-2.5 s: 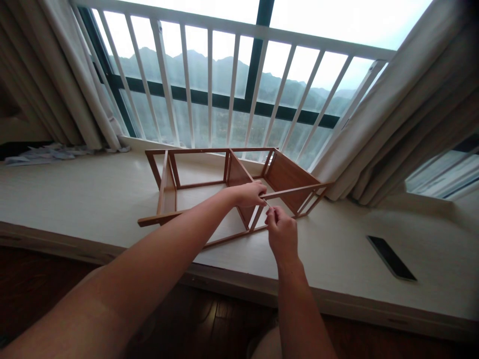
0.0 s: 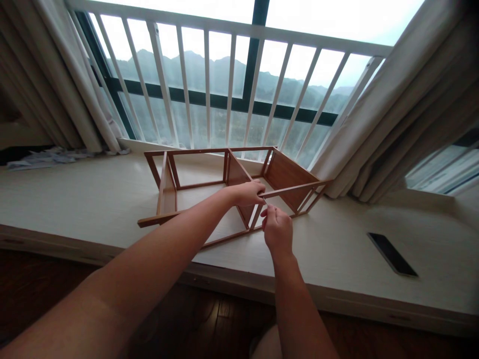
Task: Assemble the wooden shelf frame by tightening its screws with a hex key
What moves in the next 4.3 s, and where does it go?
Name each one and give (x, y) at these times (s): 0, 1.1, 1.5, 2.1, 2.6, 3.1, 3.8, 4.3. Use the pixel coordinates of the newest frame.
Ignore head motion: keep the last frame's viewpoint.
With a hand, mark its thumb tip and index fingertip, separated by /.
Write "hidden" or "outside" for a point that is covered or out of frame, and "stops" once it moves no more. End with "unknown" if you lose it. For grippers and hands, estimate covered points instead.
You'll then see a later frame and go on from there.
right hand: (271, 205)/(262, 217) (269, 207)/(268, 223) (268, 206)/(265, 222) (270, 207)/(265, 214) (270, 208)/(276, 220) (267, 206)/(265, 221) (267, 206)/(265, 211) (266, 208)/(264, 213)

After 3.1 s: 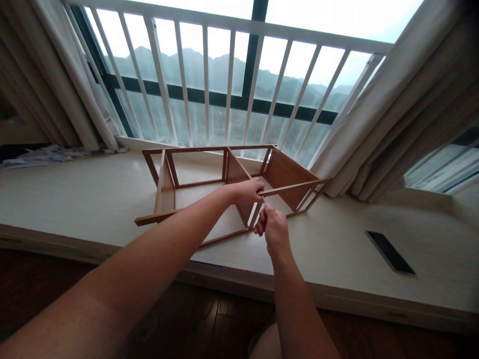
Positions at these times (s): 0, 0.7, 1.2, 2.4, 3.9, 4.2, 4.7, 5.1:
right hand: (266, 204)/(264, 220) (266, 205)/(264, 209) (265, 206)/(262, 212) (268, 205)/(264, 211) (264, 206)/(260, 216) (264, 206)/(260, 215) (264, 206)/(260, 218) (265, 205)/(263, 219)

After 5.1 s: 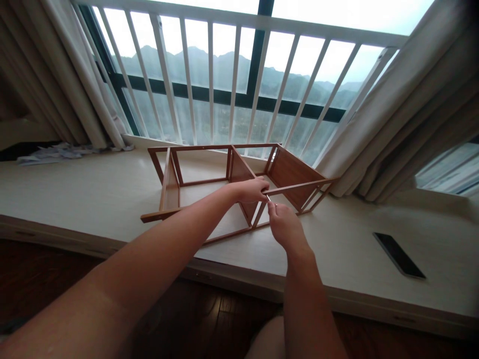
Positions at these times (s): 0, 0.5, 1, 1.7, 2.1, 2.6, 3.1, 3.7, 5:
right hand: (270, 203)/(268, 218) (271, 203)/(281, 217) (272, 202)/(275, 216) (268, 203)/(264, 219) (269, 203)/(265, 213) (273, 202)/(275, 215) (274, 200)/(274, 215) (271, 202)/(267, 214) (269, 201)/(266, 218)

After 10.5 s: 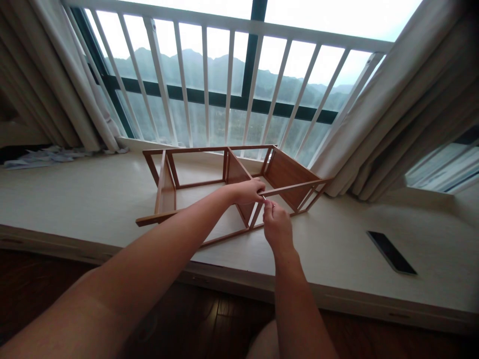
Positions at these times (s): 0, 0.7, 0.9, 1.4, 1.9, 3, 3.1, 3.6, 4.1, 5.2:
wooden shelf frame: (237, 177) (236, 178) (236, 178) (236, 178) (236, 180) (225, 180) (222, 179) (207, 180) (200, 178) (198, 181)
small metal hex key: (264, 199) (266, 200) (266, 200) (265, 201) hidden (263, 226) (263, 228) (254, 233) (247, 239) (227, 273)
left hand: (265, 202)/(260, 198) (264, 203)/(260, 198) (264, 202)/(259, 197) (264, 202)/(260, 198) (263, 202)/(259, 198) (245, 199)/(238, 197) (240, 200)/(233, 197) (211, 207)/(210, 194) (197, 205)/(199, 193) (205, 251)/(193, 261)

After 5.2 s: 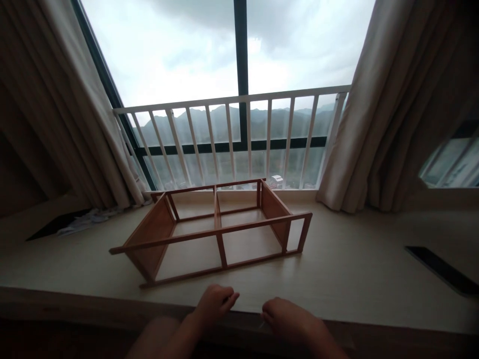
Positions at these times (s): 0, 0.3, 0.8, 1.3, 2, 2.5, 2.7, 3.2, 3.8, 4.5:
small metal hex key: (263, 320) (252, 317) hidden hidden (228, 349) stops
left hand: (236, 296)/(226, 310) (231, 280)/(226, 296) (226, 262)/(220, 269) (228, 257)/(223, 266) (229, 259)/(222, 264) (228, 260)/(227, 261) (229, 260)/(226, 261) (225, 268)/(225, 264) (227, 267)/(225, 264) (214, 274)/(217, 265)
right hand: (263, 315)/(266, 325) (255, 311)/(256, 319) (241, 318)/(241, 322) (228, 340)/(230, 345) (231, 341)/(236, 347) (231, 338)/(237, 348) (231, 338)/(237, 347) (231, 336)/(238, 346) (231, 339)/(237, 349) (233, 348)/(240, 356)

